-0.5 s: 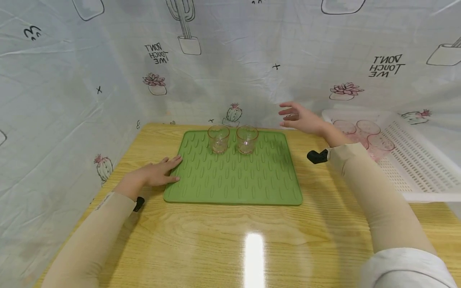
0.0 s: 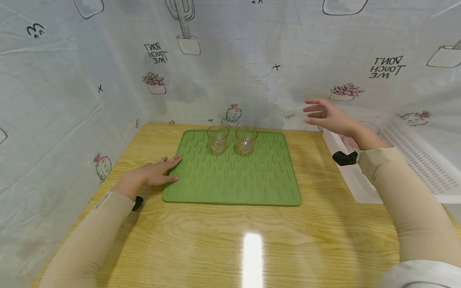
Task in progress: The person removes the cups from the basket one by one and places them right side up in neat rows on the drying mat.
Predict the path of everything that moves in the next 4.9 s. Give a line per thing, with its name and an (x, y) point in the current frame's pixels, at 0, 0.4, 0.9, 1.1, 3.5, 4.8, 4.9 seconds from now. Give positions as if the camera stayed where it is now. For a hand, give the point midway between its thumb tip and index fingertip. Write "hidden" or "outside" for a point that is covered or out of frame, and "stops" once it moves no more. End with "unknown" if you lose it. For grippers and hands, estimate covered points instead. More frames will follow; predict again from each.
clear pink cup: (377, 150) (377, 150) (377, 150) (377, 150) (378, 148) (384, 133) (382, 132)
right hand: (304, 110) (325, 105) (364, 102) (374, 109) (384, 145) (384, 125) (380, 125)

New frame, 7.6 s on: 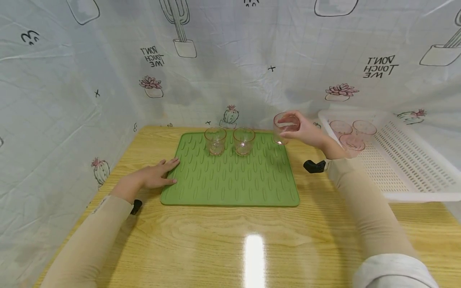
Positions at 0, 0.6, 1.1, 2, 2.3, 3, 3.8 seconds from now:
clear pink cup: (285, 129) (276, 138) (272, 142) stops
right hand: (280, 125) (272, 134) (268, 137) (270, 137) (271, 136) (280, 134) (283, 124)

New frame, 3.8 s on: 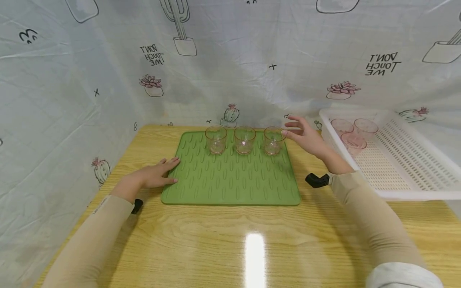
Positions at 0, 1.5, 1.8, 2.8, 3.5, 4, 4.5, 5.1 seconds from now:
right hand: (284, 123) (350, 107) (357, 110) (359, 138) (356, 143) (353, 146) stops

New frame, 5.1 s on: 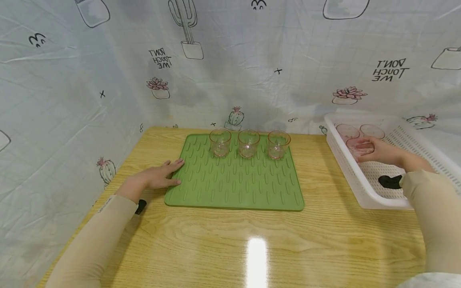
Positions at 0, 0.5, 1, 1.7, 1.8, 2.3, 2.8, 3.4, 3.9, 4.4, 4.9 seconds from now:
clear pink cup: (359, 150) (364, 148) (367, 147) (373, 144) (371, 143) (368, 139) (369, 135) (360, 133) (340, 135) (318, 137) (297, 145)

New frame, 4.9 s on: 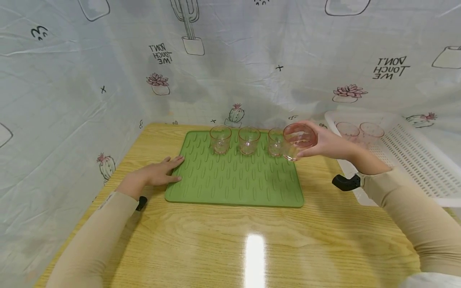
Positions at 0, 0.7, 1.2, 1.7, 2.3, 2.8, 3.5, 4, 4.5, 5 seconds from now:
clear pink cup: (297, 142) (275, 149) (258, 160) (237, 166) (223, 168) (213, 168) stops
right hand: (291, 142) (267, 150) (251, 161) (231, 166) (217, 165) (208, 164) (207, 165) (207, 164) (215, 159) (229, 149)

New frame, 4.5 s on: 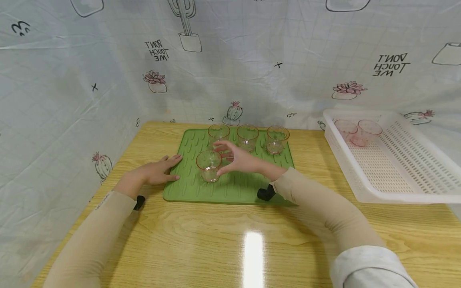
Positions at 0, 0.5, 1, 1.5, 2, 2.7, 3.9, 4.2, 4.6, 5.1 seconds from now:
right hand: (213, 157) (227, 148) (255, 128) (296, 108) (333, 99) (363, 95) (372, 120) (372, 124) (371, 125) unknown

